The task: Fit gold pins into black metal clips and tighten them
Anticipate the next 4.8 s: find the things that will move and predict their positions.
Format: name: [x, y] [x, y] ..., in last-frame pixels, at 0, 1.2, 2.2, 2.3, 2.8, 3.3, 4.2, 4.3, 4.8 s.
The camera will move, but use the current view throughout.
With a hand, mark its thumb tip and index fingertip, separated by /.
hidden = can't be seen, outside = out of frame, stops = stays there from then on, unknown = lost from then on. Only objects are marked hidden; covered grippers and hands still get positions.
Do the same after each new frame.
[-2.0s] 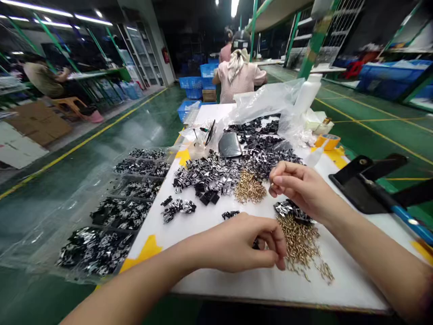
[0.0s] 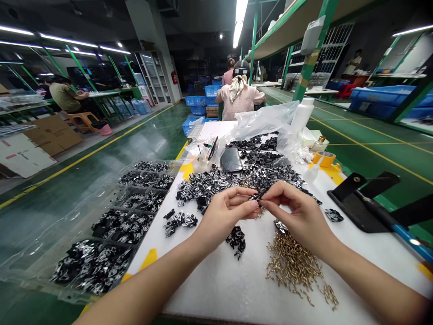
black and silver clip: [256, 200] [259, 207] [266, 206] [265, 206] [263, 203] [263, 204] [258, 202] [258, 201] [248, 204]
left hand: [260, 202]/[259, 195] [261, 204]/[263, 199] [256, 212]/[261, 205] [254, 212]/[262, 207] [253, 214]/[262, 209] [252, 213]/[263, 208] [247, 209]/[265, 200] [244, 208]/[262, 200] [246, 209]/[259, 203]
right hand: [265, 202]/[264, 204] [268, 205]/[265, 205] [268, 214]/[264, 204] [271, 214]/[273, 206] [274, 215]/[268, 214] [275, 216]/[267, 214] [268, 210]/[261, 210] [264, 209]/[259, 210] [404, 224]/[379, 215]

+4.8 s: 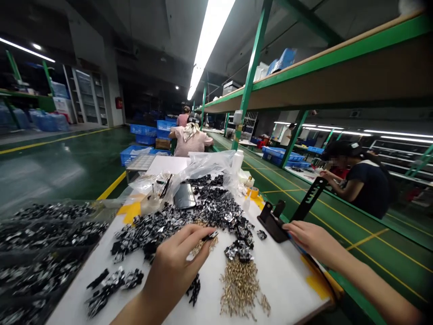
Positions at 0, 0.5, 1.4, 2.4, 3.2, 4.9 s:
black and silver clip: [210, 236] [237, 271] [247, 280] [242, 264] [221, 244] [222, 251]
blue-handled soldering iron: [295, 237] [295, 237] [295, 237] [295, 237] [309, 251] [284, 274]
left hand: [209, 241]/[219, 233] [229, 286]/[233, 297] [229, 305]/[237, 307] [226, 276]/[240, 264] [223, 247]/[222, 239] [227, 257]/[226, 248]
right hand: [295, 232]/[285, 230] [272, 290]/[262, 282] [260, 285]/[255, 295] [252, 283]/[241, 274] [308, 243]/[301, 248] [285, 276]/[277, 288]

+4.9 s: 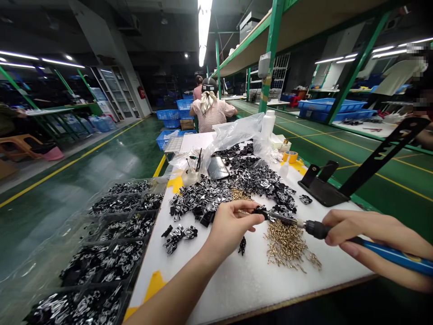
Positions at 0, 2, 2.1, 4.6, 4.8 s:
black and silver clip: [260, 213] [248, 202] [247, 201] [245, 196] [240, 193]
blue-handled soldering iron: [342, 237] [347, 197] [346, 196] hidden [334, 189]
left hand: [266, 218]/[263, 210] [248, 196]/[252, 195] [247, 195]/[250, 194] [244, 192]/[247, 190] [240, 190]/[242, 188]
right hand: [342, 238]/[331, 248] [330, 180]/[329, 181] [323, 177]/[321, 178] unknown

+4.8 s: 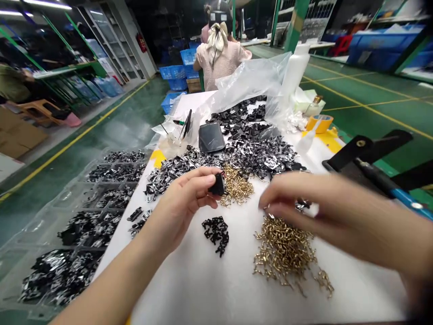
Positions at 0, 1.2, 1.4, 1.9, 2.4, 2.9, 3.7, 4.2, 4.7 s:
black and silver clip: [216, 184] [234, 194] [231, 195] [228, 192] [231, 199] [216, 190] [216, 195] [229, 192] [231, 193]
small gold pin: hidden hidden hidden [249, 192] [245, 197] [244, 191] [238, 199] [241, 193] [237, 191]
left hand: [216, 179]/[223, 175] [238, 202]/[235, 184] [234, 204]/[239, 185] [224, 194]/[233, 176] [231, 194]/[238, 184] [221, 182]/[230, 182] [218, 201]/[233, 189] [232, 197]/[233, 181] [233, 197]/[238, 183]
right hand: [269, 209]/[268, 214] [261, 226]/[259, 236] [261, 221]/[259, 231] [253, 196]/[254, 192] [249, 201]/[250, 200] [251, 194]/[247, 195] [242, 201]/[242, 200] [249, 197]/[246, 197] [249, 202]/[240, 205]

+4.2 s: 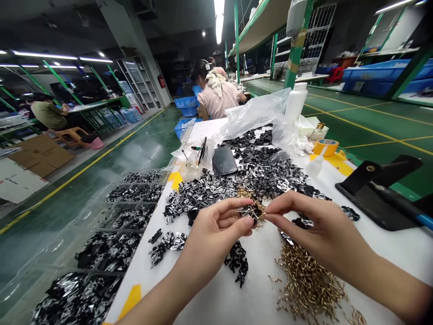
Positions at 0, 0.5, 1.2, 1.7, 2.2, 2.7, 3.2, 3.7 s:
black and silver clip: [251, 214] [254, 215] [255, 217] [258, 221] [260, 224] [259, 219] [256, 222] [257, 217]
left hand: [256, 219]/[253, 203] [256, 219]/[259, 205] [260, 226]/[260, 210] [264, 232]/[258, 215] [268, 236]/[261, 219] [262, 230]/[258, 211] [256, 222]/[267, 216] [259, 229]/[261, 209]
right hand: [271, 219]/[269, 219] [272, 224]/[263, 227] [269, 218]/[265, 220] [267, 216]/[266, 218] [267, 218]/[269, 215] [278, 219]/[274, 219] [278, 225]/[265, 224] [277, 224]/[264, 219]

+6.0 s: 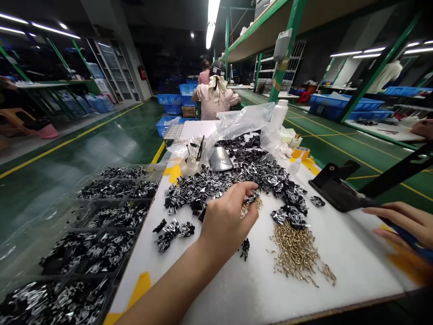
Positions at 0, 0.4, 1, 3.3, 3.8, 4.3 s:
black and silver clip: [251, 196] [251, 200] [252, 202] [259, 200] [263, 199] [269, 206]
blue-handled soldering iron: [388, 221] [376, 221] [343, 220] [374, 209] [372, 204] [371, 199]
left hand: [252, 204]/[257, 189] [251, 205]/[253, 188] [254, 206]/[254, 193] [264, 200]/[260, 193] [267, 206]/[271, 199] [268, 212]/[277, 208]

